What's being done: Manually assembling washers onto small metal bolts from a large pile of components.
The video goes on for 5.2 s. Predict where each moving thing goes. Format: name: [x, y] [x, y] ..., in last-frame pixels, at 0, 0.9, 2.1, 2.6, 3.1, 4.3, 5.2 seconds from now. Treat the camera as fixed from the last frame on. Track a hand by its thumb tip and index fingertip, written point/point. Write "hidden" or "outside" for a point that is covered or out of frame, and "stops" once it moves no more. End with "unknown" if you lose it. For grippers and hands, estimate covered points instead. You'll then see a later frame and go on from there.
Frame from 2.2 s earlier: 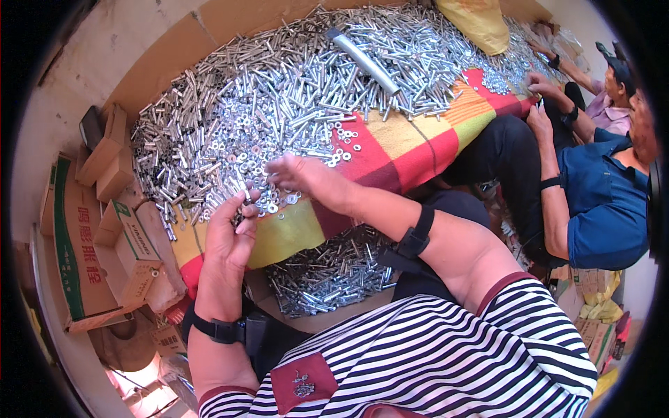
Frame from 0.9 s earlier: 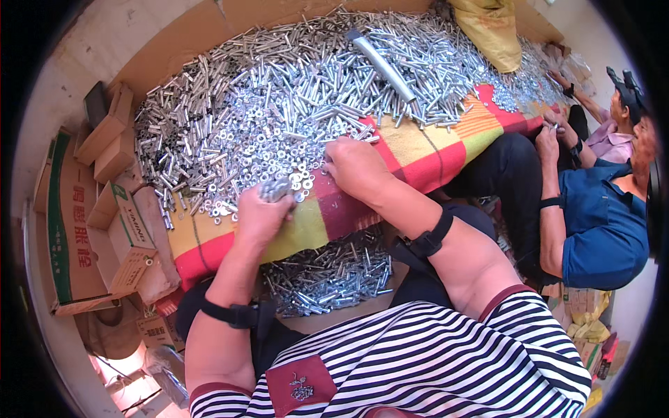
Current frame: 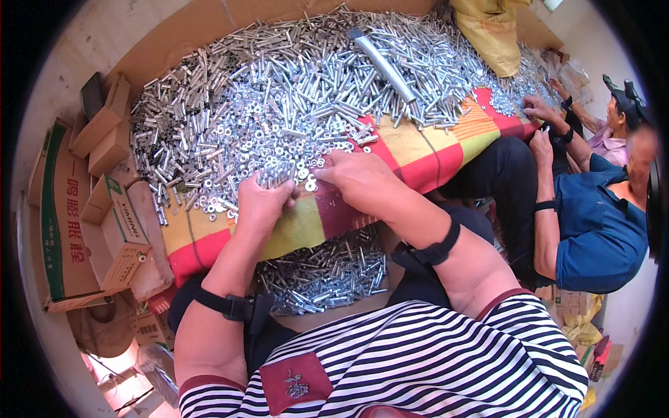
bunch of small metal bolts: [275, 177] [280, 181] [275, 178] [271, 174] [254, 170] [274, 180] [277, 183]
left hand: [291, 183]/[287, 183] [301, 189]/[296, 182] [298, 185]/[290, 177] [295, 184]/[290, 177] [275, 173]/[270, 171] [294, 189]/[284, 181] [295, 192]/[285, 182]
right hand: [338, 178]/[323, 174] [317, 168]/[320, 165] [310, 167]/[307, 168] [306, 164]/[311, 171] [313, 158]/[301, 151] [326, 177]/[321, 171] [338, 149]/[346, 145]

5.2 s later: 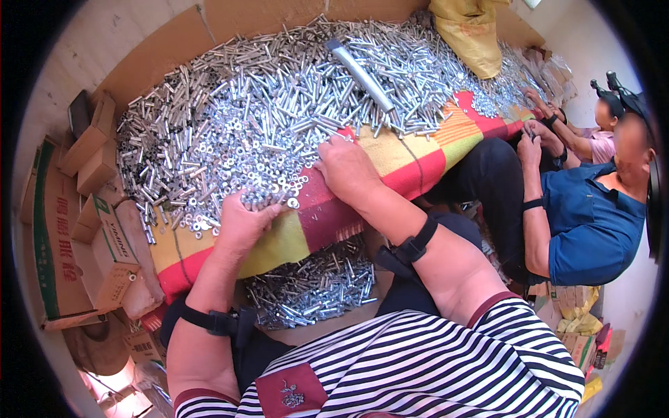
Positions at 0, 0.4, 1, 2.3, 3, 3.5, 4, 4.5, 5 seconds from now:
bunch of small metal bolts: [261, 199] [253, 193] [255, 195] [253, 190] [243, 190] [251, 193] [251, 194] [249, 189] [242, 190]
left hand: [279, 207]/[270, 197] [277, 195]/[267, 186] [277, 204]/[277, 201] [276, 201]/[269, 196] [268, 190]/[269, 191] [277, 197]/[275, 192] [278, 199]/[272, 193] [272, 197]/[263, 185] [265, 198]/[261, 192]
right hand: [320, 162]/[328, 157] [297, 176]/[301, 176] [292, 185]/[289, 183] [278, 181]/[289, 184] [328, 142]/[318, 131] [294, 169]/[294, 173] [294, 180]/[294, 176] [279, 179]/[291, 182] [285, 181]/[279, 177]

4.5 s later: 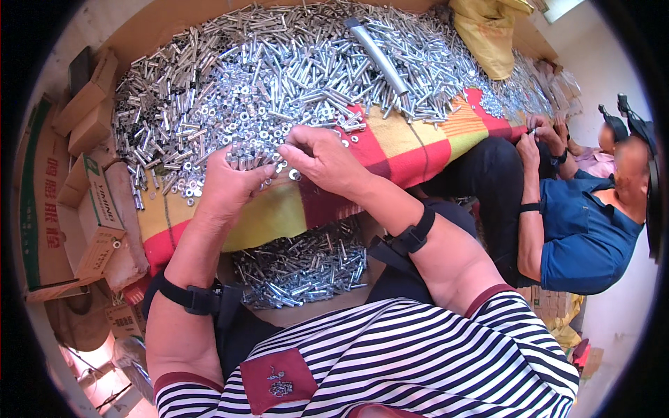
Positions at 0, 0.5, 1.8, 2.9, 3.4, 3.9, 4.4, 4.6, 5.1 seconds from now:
bunch of small metal bolts: [250, 158] [243, 157] [246, 155] [246, 178] [254, 169] [253, 174] [250, 173] [240, 169] [252, 162]
small metal bolt: [277, 160] [276, 156] [279, 158] [279, 199] hidden hidden hidden hidden hidden
left hand: [274, 168]/[265, 155] [267, 168]/[263, 162] [268, 166]/[266, 162] [261, 200]/[259, 189] [273, 181]/[272, 179] [273, 184]/[266, 177] [269, 186]/[260, 177] [264, 179]/[255, 170] [279, 171]/[276, 168]
right hand: [284, 149]/[295, 155] [290, 151]/[285, 147] [290, 156]/[285, 147] [294, 165]/[294, 158] [300, 171]/[305, 162] [285, 164]/[288, 167] [293, 165]/[301, 158] [297, 161]/[303, 154] [298, 153]/[290, 148]

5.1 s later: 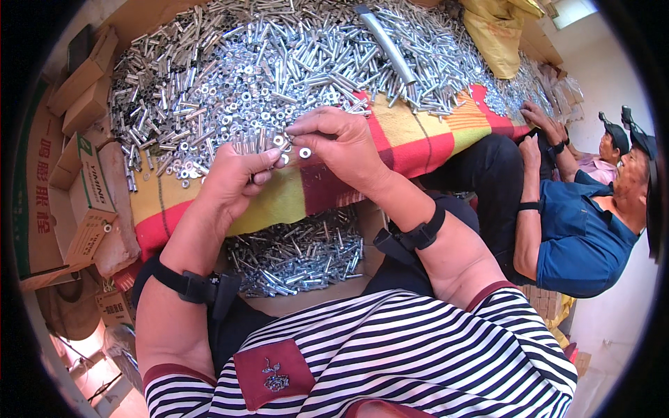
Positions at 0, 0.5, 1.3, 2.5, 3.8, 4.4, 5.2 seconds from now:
bunch of small metal bolts: [252, 143] [248, 139] [270, 176] [263, 153] [251, 145] [286, 161] [255, 150]
left hand: [279, 153]/[276, 151] [274, 150]/[269, 145] [285, 196]/[280, 190] [281, 162]/[273, 153] [277, 155]/[273, 150] [307, 177]/[301, 164] [272, 162]/[274, 164]
right hand: [301, 136]/[292, 129] [286, 133]/[292, 141] [306, 140]/[309, 129] [316, 141]/[323, 137] [296, 139]/[288, 135] [328, 92]/[292, 97] [310, 144]/[316, 138]

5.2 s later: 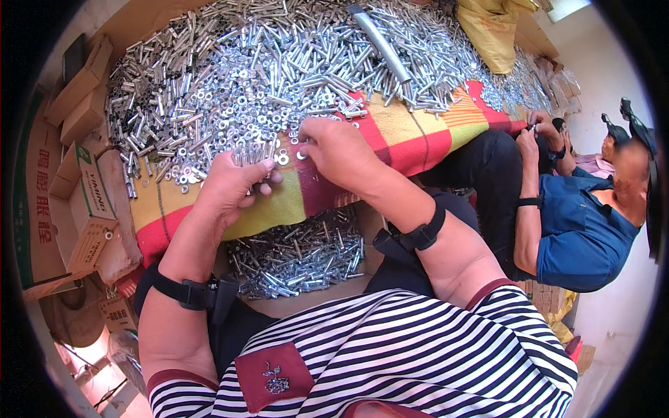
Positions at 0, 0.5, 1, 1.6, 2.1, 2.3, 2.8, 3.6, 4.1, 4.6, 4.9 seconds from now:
bunch of small metal bolts: [252, 154] [256, 157] [236, 154] [230, 155] [258, 148] [255, 148] [248, 142] [257, 174] [251, 151] [248, 155] [241, 153]
small metal bolt: hidden hidden hidden hidden hidden [278, 150] [273, 147] [287, 210] hidden hidden hidden
flat metal washer: hidden hidden hidden hidden [297, 129] [281, 144] hidden hidden hidden hidden hidden
left hand: [270, 165]/[272, 166] [273, 166]/[269, 158] [260, 162]/[258, 153] [250, 163]/[247, 159] [284, 156]/[280, 151] [282, 157]/[278, 150] [274, 156]/[272, 149] [274, 185]/[273, 182] [266, 157]/[264, 154] [270, 157]/[271, 157] [263, 155]/[262, 155]
right hand: [307, 145]/[313, 139] [291, 148]/[296, 143] [273, 135]/[278, 144] [287, 136]/[294, 129] [305, 125]/[306, 125] [295, 140]/[292, 139] [284, 139]/[286, 141] [292, 148]/[289, 138] [290, 137]/[296, 137] [286, 139]/[291, 139] [279, 145]/[279, 141]

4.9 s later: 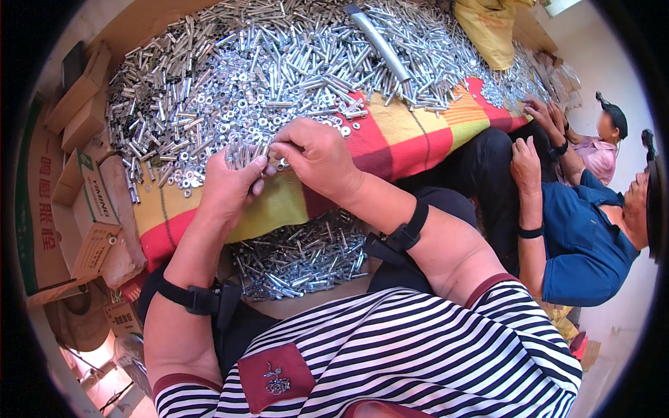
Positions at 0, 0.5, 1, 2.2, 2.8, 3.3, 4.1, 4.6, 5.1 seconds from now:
bunch of small metal bolts: [244, 156] [247, 155] [243, 142] [247, 147] [241, 161] [241, 160] [248, 158] [245, 157] [236, 154]
small metal bolt: [266, 153] [266, 153] hidden [272, 150] [273, 168] hidden hidden hidden hidden
left hand: [265, 157]/[264, 157] [267, 159]/[265, 155] [261, 149]/[255, 144] [270, 154]/[264, 147] [258, 165]/[252, 157] [257, 169]/[259, 170] [269, 167]/[269, 161] [264, 162]/[260, 156] [261, 157]/[257, 151]
right hand: [280, 147]/[281, 143] [280, 144]/[279, 140] [284, 142]/[286, 141] [273, 135]/[289, 143] [290, 132]/[286, 129] [285, 150]/[288, 143] [282, 151]/[285, 152] [291, 133]/[294, 131] [284, 135]/[288, 130]

